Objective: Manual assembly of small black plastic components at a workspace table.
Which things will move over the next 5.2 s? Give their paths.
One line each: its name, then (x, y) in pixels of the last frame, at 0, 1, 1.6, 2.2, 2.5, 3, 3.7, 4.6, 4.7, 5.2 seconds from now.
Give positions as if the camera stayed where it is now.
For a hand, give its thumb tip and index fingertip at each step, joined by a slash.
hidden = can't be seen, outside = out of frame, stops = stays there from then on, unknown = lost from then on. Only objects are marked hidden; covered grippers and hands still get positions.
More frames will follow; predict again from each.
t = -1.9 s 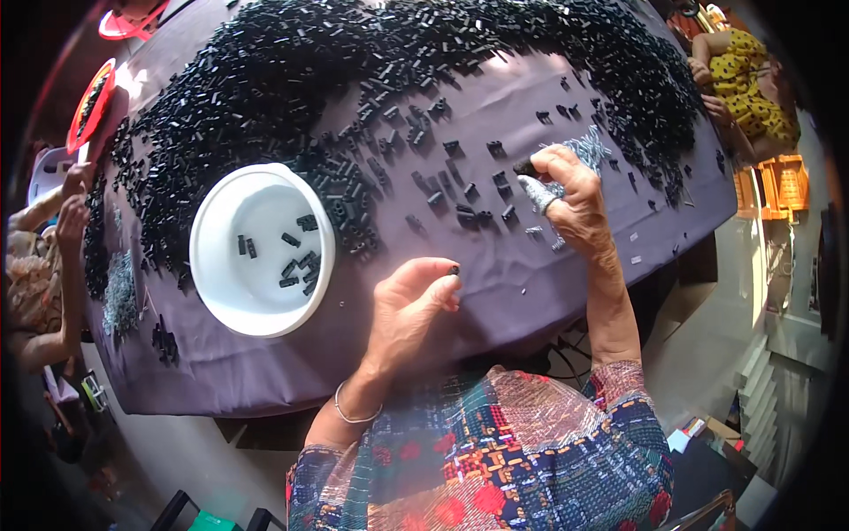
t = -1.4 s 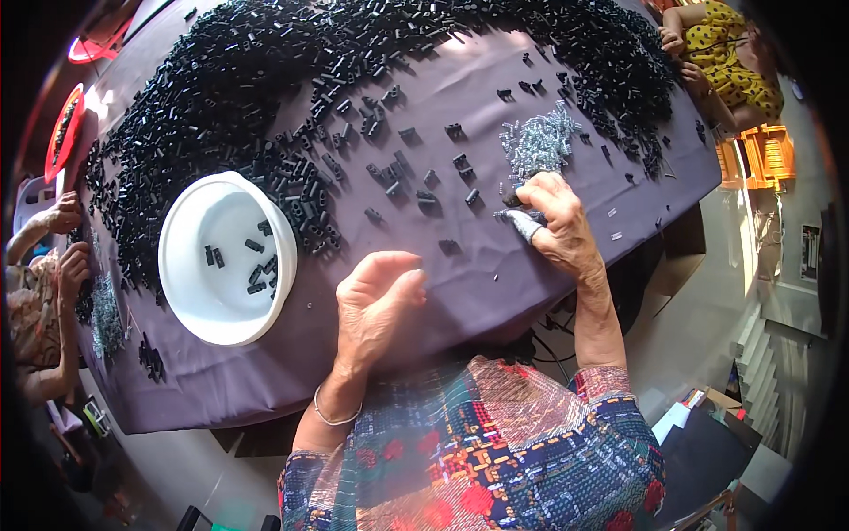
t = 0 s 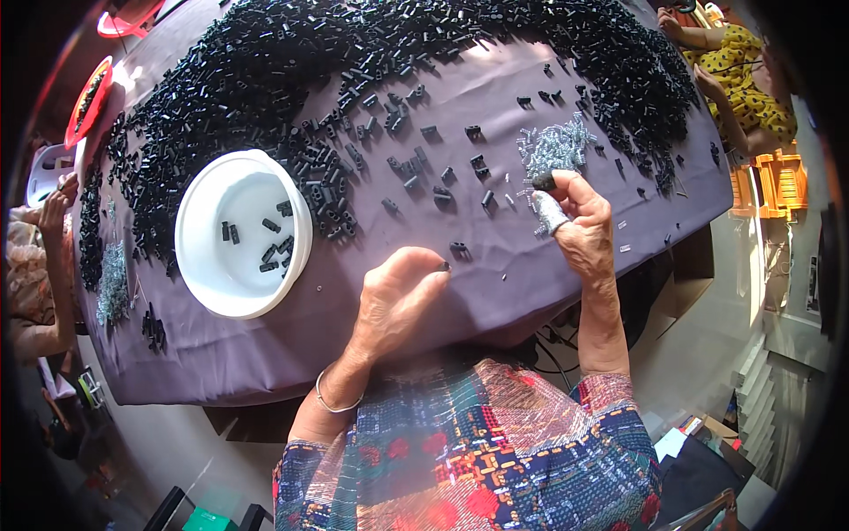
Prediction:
small black plastic clip half: (444, 265) (445, 260) (449, 265) (427, 259) (441, 269) (440, 267) (438, 263) (444, 269) stops
small black plastic clip half: (447, 174) (447, 174) (447, 174) (447, 174) (447, 174) (449, 171) (450, 250) (444, 269) stops
tiny silver metal spring: (529, 190) (468, 255) (453, 263) (428, 258) hidden hidden hidden hidden hidden hidden
left hand: (441, 278)/(439, 264) (440, 273)/(441, 255) (446, 275)/(444, 260) (420, 271)/(425, 261) (438, 282)/(437, 266) unknown
right hand: (533, 202)/(537, 181) (484, 266)/(487, 242) (469, 267)/(465, 248) (491, 247)/(488, 223) (481, 204)/(468, 180) (467, 179)/(458, 163) (474, 266)/(462, 238) (472, 271)/(463, 256) (471, 271)/(465, 259) (469, 274)/(469, 267)

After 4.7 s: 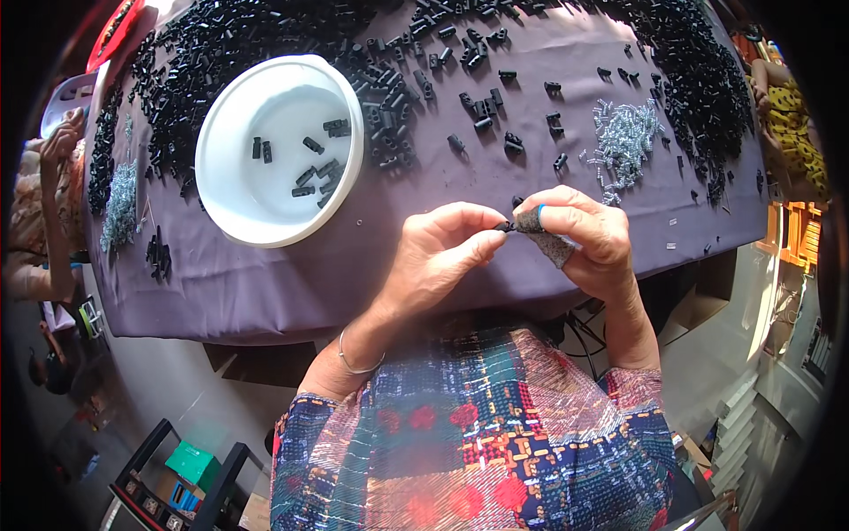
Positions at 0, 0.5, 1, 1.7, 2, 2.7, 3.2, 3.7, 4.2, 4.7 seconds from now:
small black plastic clip half: (503, 227) (505, 230) (502, 231) (496, 219) (499, 214) (503, 209) (499, 220) (497, 219) (498, 229) hidden
small black plastic clip half: (512, 226) (512, 228) (506, 228) (502, 218) (501, 213) (507, 206) (503, 218) (500, 216) (500, 227) hidden
left hand: (500, 238)/(502, 223) (502, 242)/(504, 228) (498, 239)/(501, 234) (496, 230)/(500, 224) (493, 223)/(498, 212) (494, 221)/(497, 211) (494, 221)/(498, 219) (487, 210)/(494, 217) (483, 234)/(478, 226) (360, 159)/(358, 132)
right hand: (531, 233)/(532, 217) (528, 235)/(534, 227) (524, 235)/(530, 232) (517, 232)/(520, 224) (511, 232)/(514, 199) (502, 238)/(516, 185) (496, 237)/(513, 198) (480, 240)/(507, 201) (488, 248)/(508, 217) (584, 194)/(594, 172)

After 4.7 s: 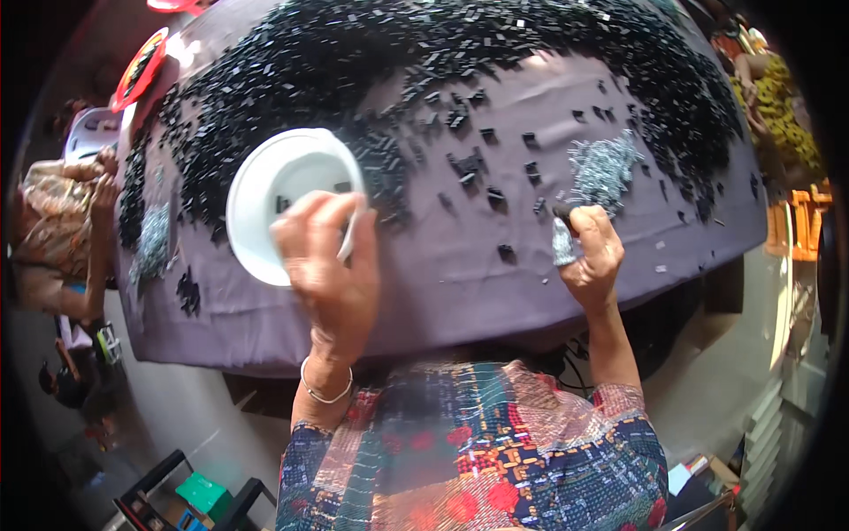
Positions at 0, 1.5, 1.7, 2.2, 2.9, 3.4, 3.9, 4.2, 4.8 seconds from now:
small black plastic clip half: hidden (467, 232) (472, 237) (484, 245) (480, 263) (475, 265) (474, 247) (482, 246) (479, 239)
small black plastic clip half: (531, 169) (531, 169) (531, 169) (531, 169) (531, 169) (532, 176) (519, 206) (490, 247) (481, 237)
tiny silver metal spring: hidden (504, 237) (497, 239) (487, 244) (481, 261) (477, 264) (475, 245) hidden hidden
left hand: (362, 218)/(358, 197) (459, 230)/(458, 222) (460, 232)/(460, 222) (474, 243)/(473, 233) (469, 261)/(467, 255) (467, 262)/(460, 258) (463, 246)/(462, 245) stops
right hand: (564, 233)/(569, 211) (514, 247)/(520, 233) (507, 255)/(514, 231) (510, 261)/(502, 235) (556, 218)/(556, 194) (550, 192)/(537, 172) (523, 214)/(521, 190) (511, 246)/(509, 222) (500, 251)/(500, 227)

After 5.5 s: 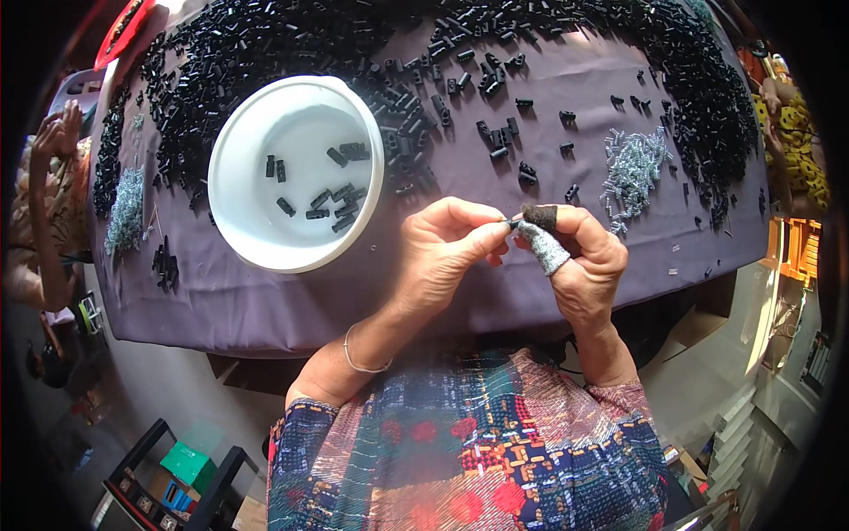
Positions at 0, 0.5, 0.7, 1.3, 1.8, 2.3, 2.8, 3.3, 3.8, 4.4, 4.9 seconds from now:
small black plastic clip half: (511, 224) (508, 222) (506, 217) (512, 215) (512, 205) (510, 218) (521, 216) (524, 218) stops
small black plastic clip half: (515, 224) (514, 223) (510, 221) (515, 217) (517, 201) (515, 214) hidden hidden hidden hidden hidden
left hand: (499, 229)/(495, 221) (501, 227)/(497, 220) (499, 224)/(496, 219) (504, 222)/(498, 215) (491, 207)/(489, 201) (483, 209)/(485, 210) (506, 209)/(513, 215) (507, 211)/(514, 214) (508, 227)/(517, 229) (513, 231)/(514, 224) (514, 222)/(519, 219)
right hand: (525, 236)/(529, 215) (521, 238)/(527, 220) (517, 234)/(526, 216) (523, 234)/(525, 211) (512, 239)/(531, 182) (514, 226)/(532, 196) (516, 247)/(531, 199) (520, 239)/(529, 198) (532, 228)/(526, 211) (527, 229)/(525, 212) (512, 252)/(535, 211)

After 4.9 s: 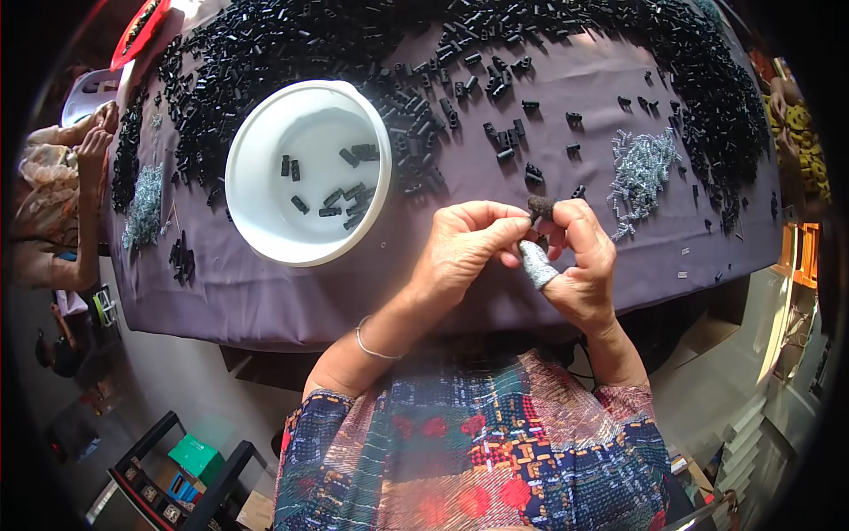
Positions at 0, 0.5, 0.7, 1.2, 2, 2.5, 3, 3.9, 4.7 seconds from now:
small black plastic clip half: (533, 223) (537, 231) (537, 231) (534, 233) (534, 239) (438, 209) (334, 184) stops
small black plastic clip half: hidden hidden hidden hidden hidden hidden hidden (476, 224) (510, 235)
tiny silver metal spring: hidden hidden hidden hidden hidden hidden hidden (619, 219) (526, 239)
left hand: (521, 222)/(527, 219) (521, 222)/(528, 226) (528, 228)/(530, 230) (524, 228)/(526, 229) (516, 219)/(529, 232) (461, 255)/(458, 236) (463, 250)/(464, 228) (475, 235)/(477, 215) (504, 246)/(505, 227)
right hand: (519, 251)/(541, 211) (523, 258)/(547, 217) (525, 257)/(542, 217) (519, 255)/(540, 212) (523, 255)/(549, 234) (557, 254)/(571, 226) (576, 203)/(588, 189) (621, 230)/(632, 220) (539, 257)/(546, 230)

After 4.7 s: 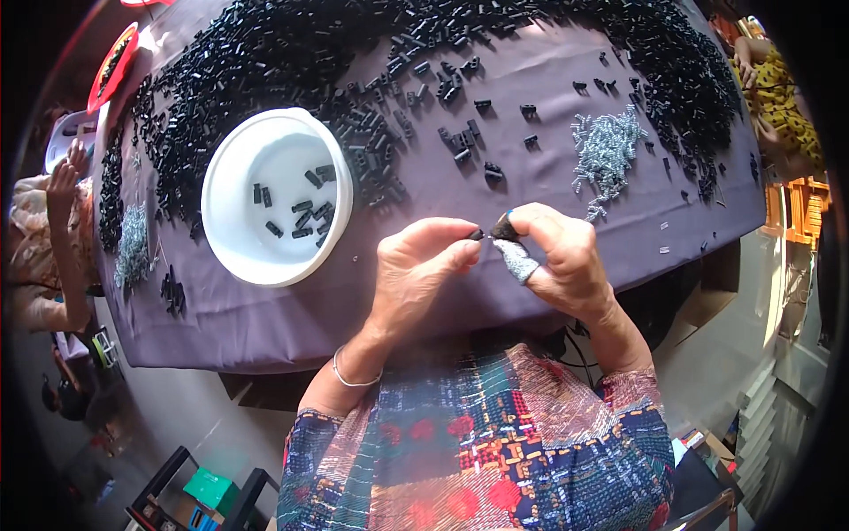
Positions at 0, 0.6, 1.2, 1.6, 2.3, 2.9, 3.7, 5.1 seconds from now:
small black plastic clip half: hidden hidden hidden hidden hidden hidden (470, 67) (502, 227)
left hand: (471, 247)/(471, 229) (477, 257)/(476, 235) (479, 253)/(479, 232) (464, 244)/(472, 234) (474, 249)/(481, 242) (477, 251)/(484, 244) (474, 251)/(481, 244) (475, 243)/(480, 229)
right hand: (507, 253)/(508, 226) (509, 251)/(502, 227) (509, 251)/(497, 212) (533, 186)/(531, 159) (489, 180)/(484, 153) (485, 56)/(476, 41) (481, 80)/(471, 59) (513, 233)/(509, 205)

